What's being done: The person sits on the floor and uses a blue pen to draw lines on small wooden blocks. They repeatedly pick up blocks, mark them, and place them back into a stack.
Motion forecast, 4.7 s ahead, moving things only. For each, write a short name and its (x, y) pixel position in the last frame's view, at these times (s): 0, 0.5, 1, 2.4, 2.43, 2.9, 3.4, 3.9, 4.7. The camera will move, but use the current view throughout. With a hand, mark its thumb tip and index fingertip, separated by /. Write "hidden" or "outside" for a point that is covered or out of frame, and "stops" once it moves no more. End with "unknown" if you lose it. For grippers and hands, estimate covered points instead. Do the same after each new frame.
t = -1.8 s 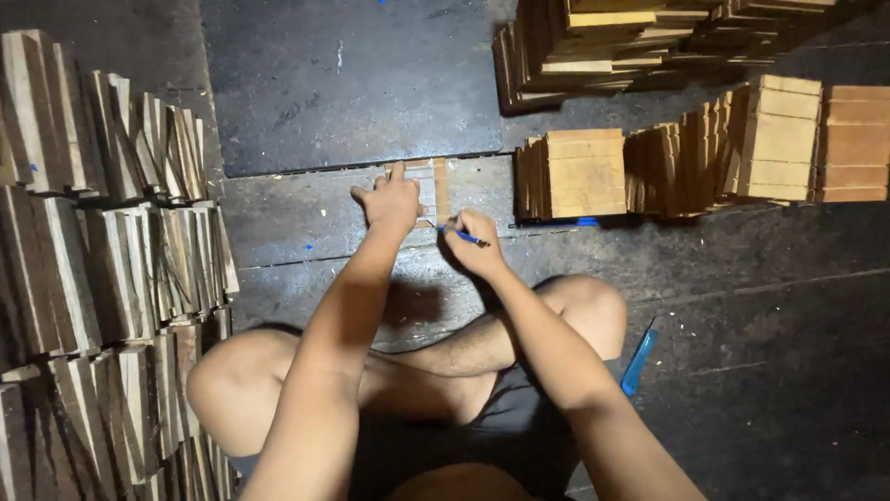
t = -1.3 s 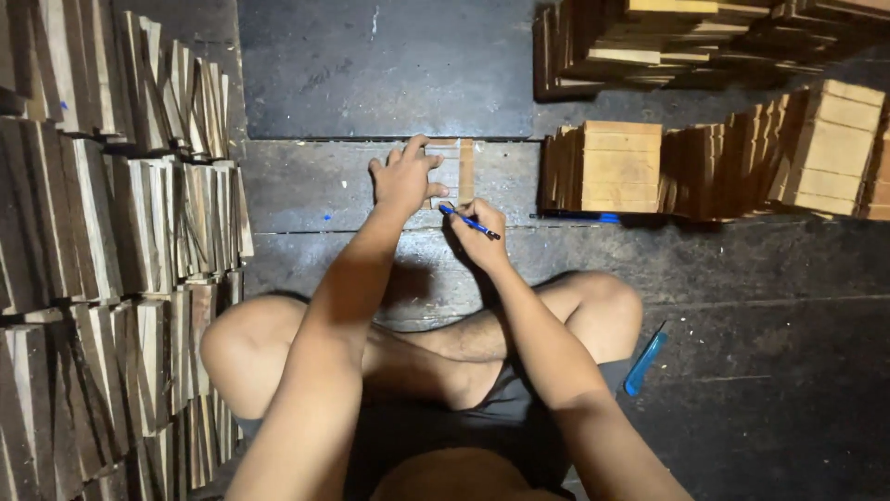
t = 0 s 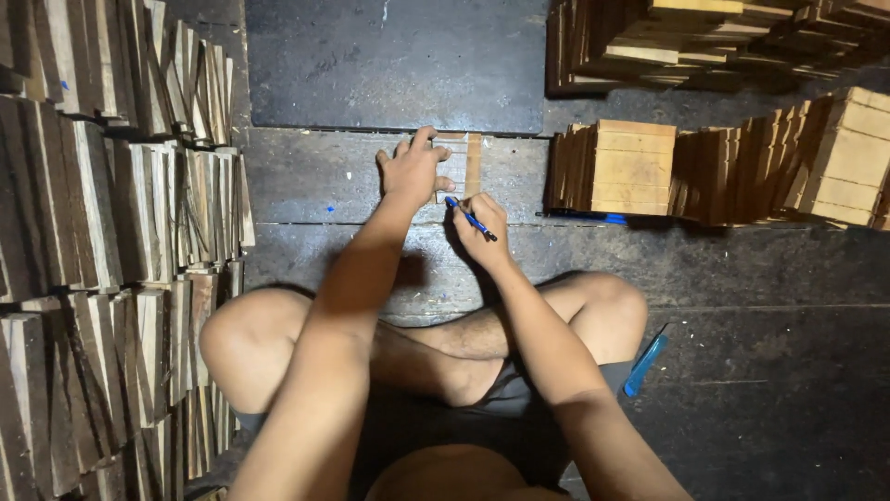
blue pen: (471, 218) (471, 224) (481, 233) (422, 160) (421, 159) (426, 126) (422, 121) (418, 139) (467, 132)
left hand: (448, 186)/(447, 161) (448, 185)/(446, 161) (447, 184)/(447, 159) (486, 165)/(477, 159) (485, 166)/(477, 159) (486, 168)/(468, 161) (489, 173)/(472, 167) (490, 182)/(477, 175) (462, 198)/(459, 179)
right hand: (458, 206)/(469, 217) (459, 212)/(469, 223) (470, 218)/(480, 228) (415, 183)/(418, 169) (414, 184)/(417, 170) (419, 154)/(421, 143) (418, 142)/(418, 132) (409, 161)/(410, 149) (451, 136)/(457, 132)

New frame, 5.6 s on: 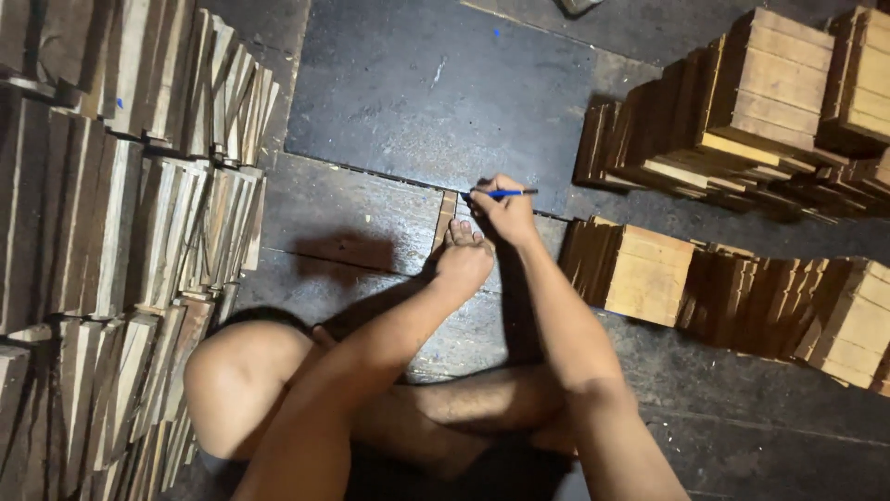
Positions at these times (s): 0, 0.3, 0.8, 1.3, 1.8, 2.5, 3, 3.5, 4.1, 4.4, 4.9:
blue pen: (502, 193) (501, 196) (504, 187) (502, 177) (502, 171) (516, 171) (488, 179) (465, 207) (507, 163) (514, 175) (509, 184)
left hand: (480, 252)/(477, 236) (483, 250)/(477, 235) (482, 249)/(480, 235) (477, 248)/(476, 235) (480, 250)/(475, 236) (482, 249)/(475, 237) (483, 250)/(479, 238) (483, 251)/(482, 255) (489, 248)/(481, 237) stops
right hand: (475, 195)/(482, 199) (475, 195)/(484, 198) (475, 189)/(483, 191) (477, 189)/(486, 189) (483, 195)/(489, 189) (496, 196)/(504, 190) (484, 201)/(488, 190) (478, 205)/(474, 204) (486, 189)/(496, 183) (487, 190)/(498, 188) (477, 188)/(489, 189)

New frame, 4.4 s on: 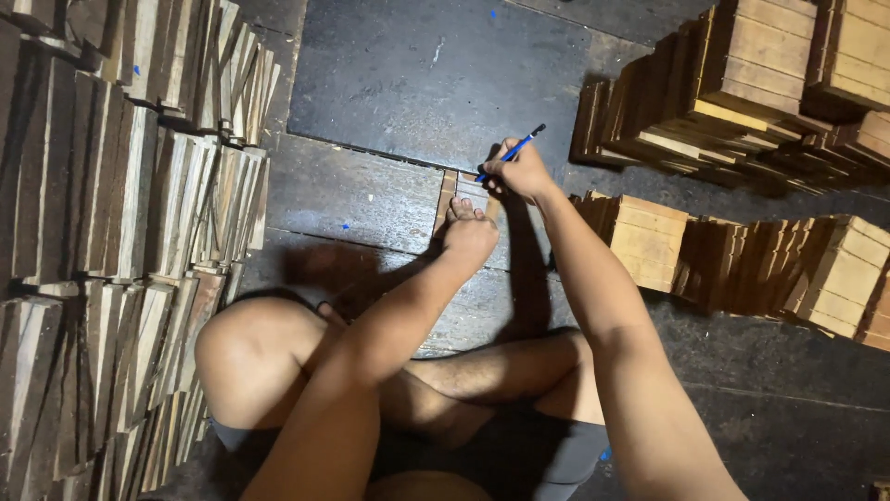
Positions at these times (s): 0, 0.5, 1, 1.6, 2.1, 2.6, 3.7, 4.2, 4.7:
blue pen: (510, 153) (505, 163) (490, 180) (498, 131) (461, 165) (534, 334) (554, 315) (580, 356) (599, 400)
grooved wooden block: (466, 205) (466, 205) (466, 205) (466, 205) (466, 205) (466, 205) (489, 229) (521, 319) (515, 384)
clear plastic template with black lines: (470, 200) (467, 198) (461, 198) (470, 198) (463, 200) (475, 193) (423, 210) stops
left hand: (483, 226)/(477, 214) (483, 227)/(481, 215) (479, 227)/(471, 212) (481, 226)/(478, 212) (480, 222)/(479, 226) (479, 212)/(477, 205) (499, 228)/(483, 210) (495, 277)/(504, 284) (499, 358)/(514, 337)
right hand: (485, 169)/(495, 167) (475, 167)/(486, 168) (469, 174)/(481, 179) (476, 167)/(483, 159) (470, 185)/(462, 172) (509, 315)/(514, 322) (530, 290)/(531, 284) (555, 323)/(569, 290) (590, 362)/(580, 327)

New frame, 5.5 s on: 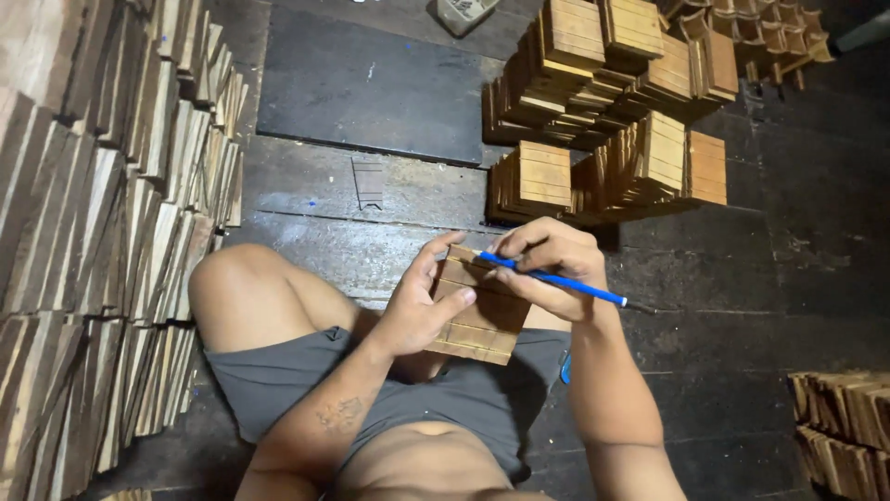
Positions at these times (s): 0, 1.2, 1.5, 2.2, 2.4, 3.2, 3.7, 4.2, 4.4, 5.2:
blue pen: (563, 281) (547, 289) (547, 287) (594, 308) (601, 314) (589, 308) (486, 321) (367, 387) (387, 342) (470, 276)
grooved wooden block: (481, 305) (467, 310) (467, 309) (467, 303) (468, 301) (449, 274) (395, 288) outside outside outside
left hand: (475, 300)/(466, 238) (470, 307)/(463, 252) (471, 307)/(465, 251) (466, 297)/(456, 242) (462, 296)/(452, 240) (430, 258)/(421, 218) (401, 296)/(348, 226) (258, 500)/(189, 489) outside outside
right hand: (493, 276)/(512, 273) (478, 276)/(503, 283) (479, 274)/(506, 280) (530, 283)/(554, 290) (539, 287)/(563, 296) (565, 267)/(555, 245) (445, 313)/(444, 293) (347, 416)/(342, 406) (363, 374)/(362, 364) (432, 288)/(439, 276)

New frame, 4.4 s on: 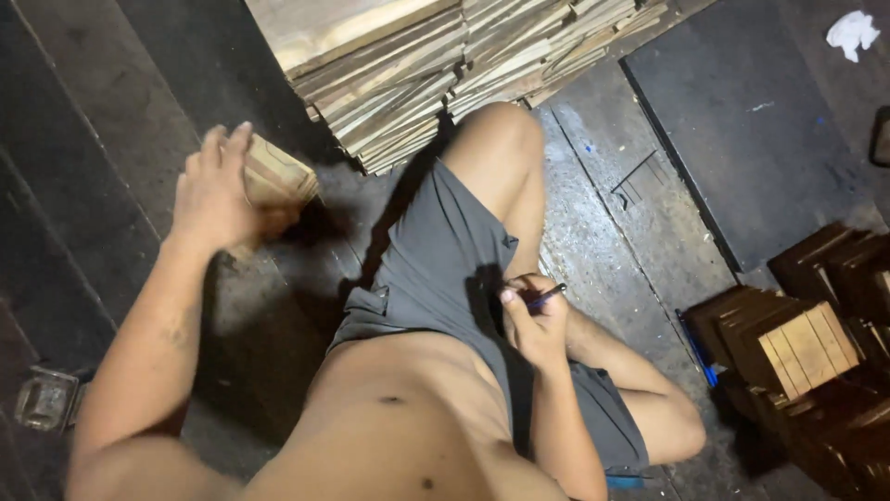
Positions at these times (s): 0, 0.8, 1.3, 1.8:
blue pen: (544, 296) (652, 336) (813, 361) (613, 329)
grooved wooden block: (264, 181) (285, 187) (306, 176) hidden
left hand: (287, 219)/(246, 124) (310, 197)/(288, 142) (438, 271)/(439, 257) (623, 346)/(659, 354)
right hand: (504, 293)/(511, 287) (614, 306)/(629, 306) (765, 327)/(818, 371) (613, 349)/(618, 318)

